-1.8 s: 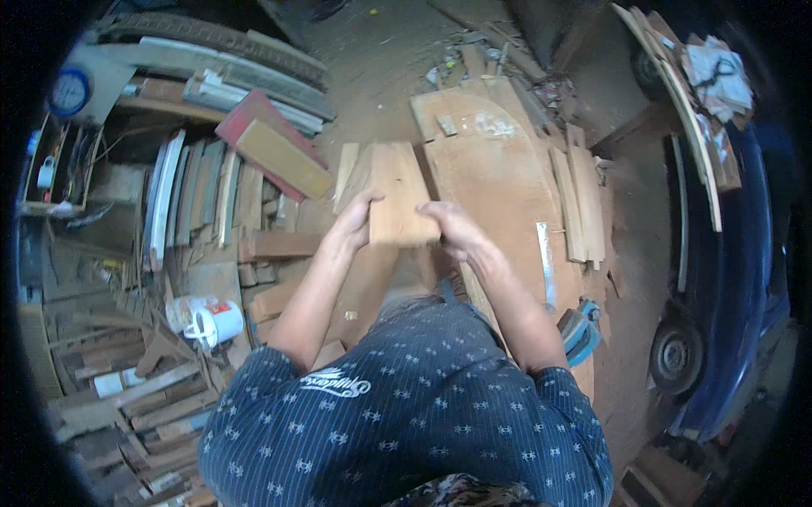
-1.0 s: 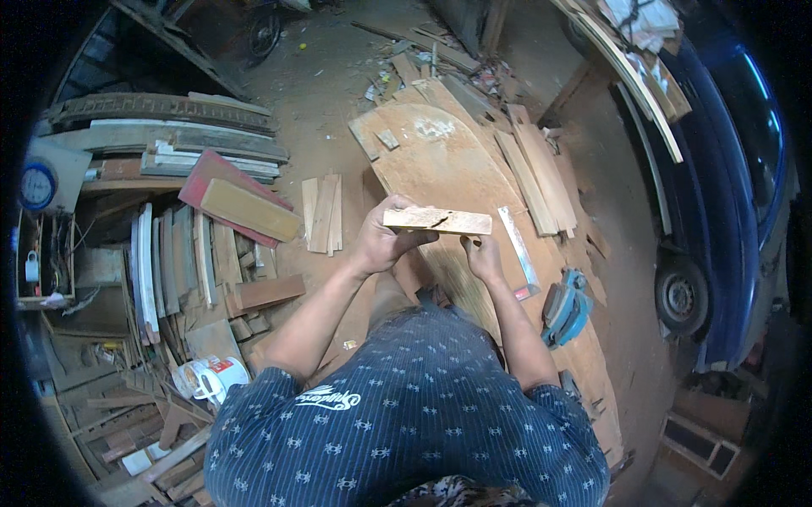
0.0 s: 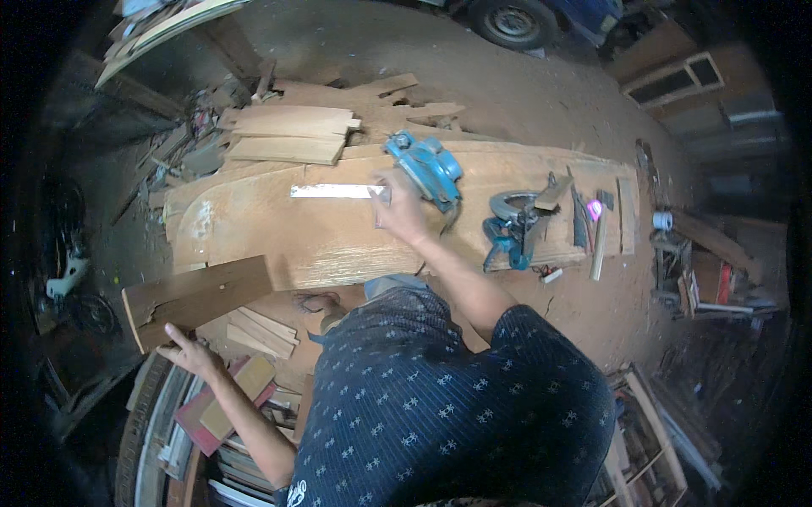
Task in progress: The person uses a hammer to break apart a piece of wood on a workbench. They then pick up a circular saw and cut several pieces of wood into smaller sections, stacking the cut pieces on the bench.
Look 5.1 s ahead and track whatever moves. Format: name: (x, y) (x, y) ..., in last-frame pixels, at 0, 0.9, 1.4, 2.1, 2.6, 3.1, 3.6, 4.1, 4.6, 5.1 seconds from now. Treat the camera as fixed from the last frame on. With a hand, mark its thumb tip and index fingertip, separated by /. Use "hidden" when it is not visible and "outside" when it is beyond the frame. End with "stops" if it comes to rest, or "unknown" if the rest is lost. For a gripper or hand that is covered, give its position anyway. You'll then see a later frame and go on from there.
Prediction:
wide cracked wooden plank: (197, 302) (199, 241) (202, 233) (213, 235) (206, 252) (218, 241) (235, 267) (268, 272) (191, 263) (185, 254)
hatchet-like hammer with wooden handle: (600, 234) (600, 234) (570, 234) (45, 264) (220, 243) (271, 220) (267, 202) (262, 224) (197, 241) hidden
left hand: (167, 326)/(161, 323) (163, 248)/(156, 242) (174, 245)/(167, 244) (196, 244)/(192, 249) (195, 260)/(189, 265) (211, 251)/(200, 249) (147, 297)/(156, 283) (255, 297)/(227, 290) (187, 279)/(185, 279) (176, 263)/(169, 265)
right hand: (369, 191)/(375, 178) (590, 211)/(594, 215) (595, 203)/(596, 209) (120, 260)/(115, 233) (247, 254)/(249, 236) (299, 250)/(300, 243) (287, 234)/(290, 210) (270, 251)/(276, 242) (212, 264)/(222, 256) (74, 304)/(79, 298)

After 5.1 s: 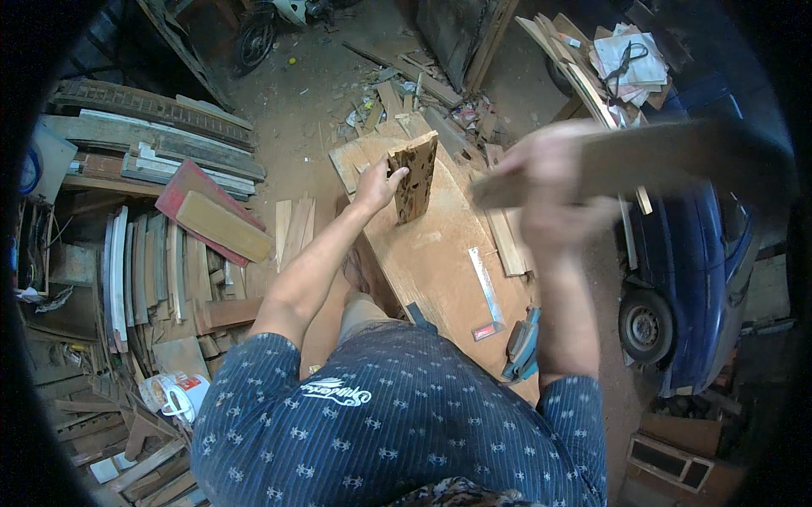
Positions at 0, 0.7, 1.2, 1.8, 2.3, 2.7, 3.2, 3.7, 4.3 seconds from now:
wide cracked wooden plank: (414, 177) (427, 207) (386, 177) (362, 184) (357, 182) (375, 191) (383, 206) (383, 229) (423, 82)
hatchet-like hammer with wooden handle: (660, 158) (485, 253) (494, 214) (424, 242) (444, 296) (447, 294) stops
left hand: (404, 171)/(394, 159) (408, 207)/(403, 192) (374, 177)/(364, 166) (360, 181)/(349, 170) (339, 169)/(338, 163) (331, 126)/(351, 123) (354, 146)/(368, 153) (356, 183)/(357, 175) (304, 313)/(305, 313)
right hand: (520, 149)/(516, 151) (474, 288)/(476, 286) (475, 222)/(479, 228) (414, 248)/(419, 249) (440, 305)/(452, 300) (421, 256)/(409, 245) (416, 278)/(411, 271) (411, 289)/(406, 279) (454, 136)/(462, 138)

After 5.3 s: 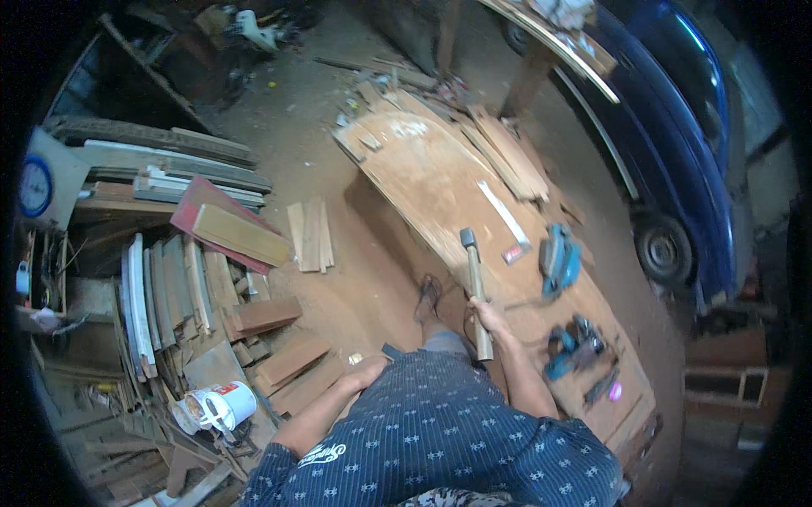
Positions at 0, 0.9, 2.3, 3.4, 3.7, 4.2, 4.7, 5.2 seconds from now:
thick pale wooden block: (311, 384) (311, 384) (311, 384) (293, 440) (317, 430) (291, 434) (299, 430) (299, 430)
left hand: (393, 375)/(393, 372) (378, 374)/(367, 377) (353, 441)/(353, 444) (323, 431)/(309, 427) (354, 430)/(349, 421) (311, 431)/(300, 427) (330, 399)/(325, 397) (343, 404)/(332, 399)
right hand: (470, 302)/(471, 305) (612, 391)/(617, 393) (515, 395)/(521, 391) (454, 403)/(458, 400) (464, 409)/(468, 406) (459, 406)/(463, 403) (453, 413)/(458, 412) (444, 415)/(448, 413)

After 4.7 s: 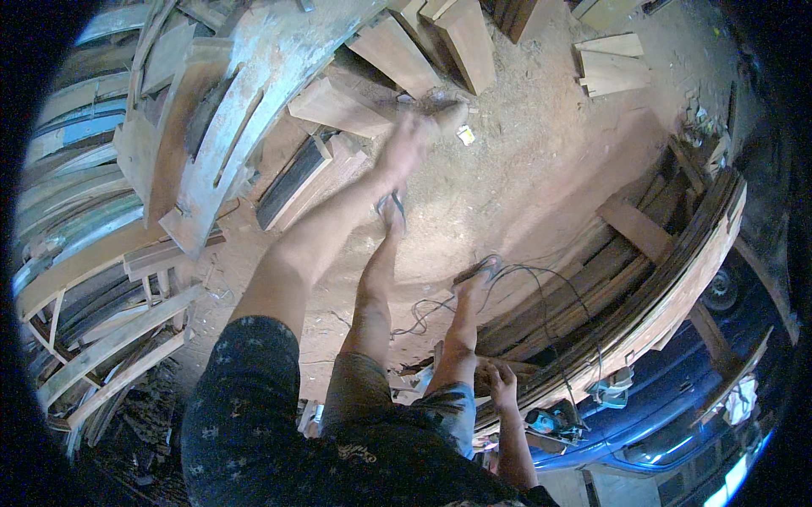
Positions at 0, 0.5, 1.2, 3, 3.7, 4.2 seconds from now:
long pale wooden beam: (438, 123) (457, 168) (647, 377) (726, 274) hidden hidden
left hand: (431, 142)/(426, 126) (450, 188)/(453, 163) (759, 368)/(741, 294) (683, 228)/(671, 204) (600, 149)/(592, 135) (628, 161)/(623, 148)
right hand: (490, 365)/(487, 364) (491, 363)/(488, 359) (644, 399)/(616, 393) (699, 295)/(705, 297) (609, 92)/(611, 107) (608, 75)/(624, 101)

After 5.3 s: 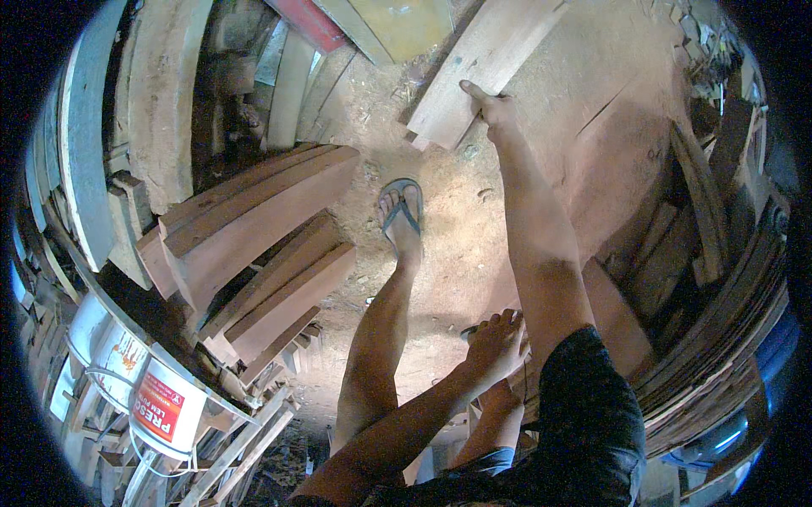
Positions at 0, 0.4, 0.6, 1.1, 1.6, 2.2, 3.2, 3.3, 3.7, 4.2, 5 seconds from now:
bunch of thin pale wooden slats: (482, 66) (511, 73) (509, 76) (508, 82) (507, 79) (507, 84) (505, 89) (503, 93) (483, 108) (497, 121) (528, 124)
left hand: (526, 342)/(517, 323) (525, 349)/(519, 331) (520, 353)/(517, 332) (519, 354)/(519, 330) (519, 351)/(517, 334) (513, 354)/(511, 337) (512, 354)/(510, 340) (511, 355)/(510, 339) (513, 358)/(513, 337) (519, 356)/(516, 338) (438, 366)/(434, 345)
right hand: (466, 85)/(479, 87) (490, 108)/(525, 90) (486, 113)/(507, 84) (484, 113)/(517, 90) (484, 119)/(521, 92) (485, 123)/(505, 90) (478, 138)/(517, 121) (474, 134)/(513, 120) (465, 136)/(505, 121) (507, 140)/(507, 122) (553, 454)/(562, 439)

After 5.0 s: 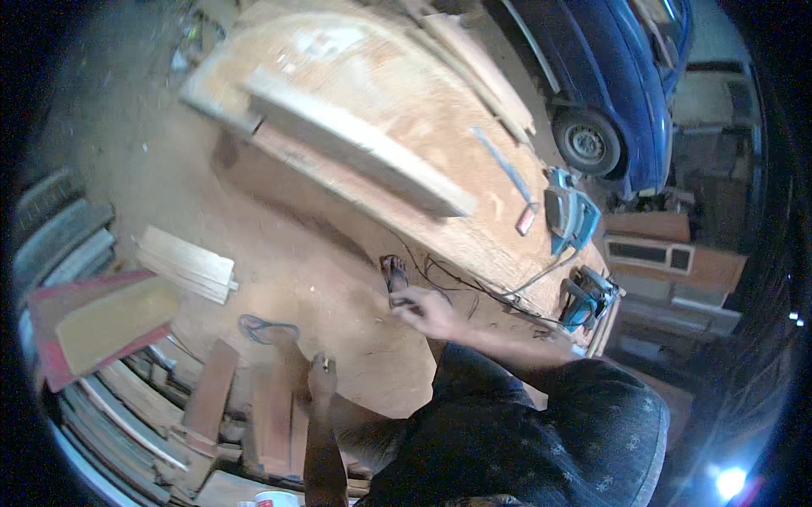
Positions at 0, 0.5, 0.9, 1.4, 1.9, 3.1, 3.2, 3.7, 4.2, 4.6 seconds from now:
metal try square with red handle: (507, 171) (507, 171) (507, 171) (507, 171) (507, 171) (507, 171) (507, 171) (499, 173) (585, 183) (642, 228)
blue electric planer: (571, 213) (571, 213) (571, 213) (571, 213) (571, 213) (605, 274) (610, 284) (631, 309) stops
teal circular saw with wooden guide: (587, 298) (587, 298) (591, 299) (665, 301) (598, 294) (600, 262) (601, 267) (599, 285) (572, 288) (570, 288)
left hand: (331, 360)/(320, 354) (360, 328)/(343, 319) (457, 259)/(435, 245) (652, 210)/(621, 213) (550, 205)/(552, 217) (521, 244)/(490, 207) (518, 254)/(488, 214) (510, 238)/(494, 230) (489, 222)/(491, 216) (478, 221)/(490, 220)
right hand: (399, 314)/(396, 297) (580, 247)/(582, 245) (544, 300)/(540, 295) (609, 334)/(604, 330) (533, 327)/(525, 319) (576, 271)/(587, 258) (582, 273)/(593, 263) (501, 208)/(510, 191) (581, 206)/(579, 206) (598, 248)/(582, 234)

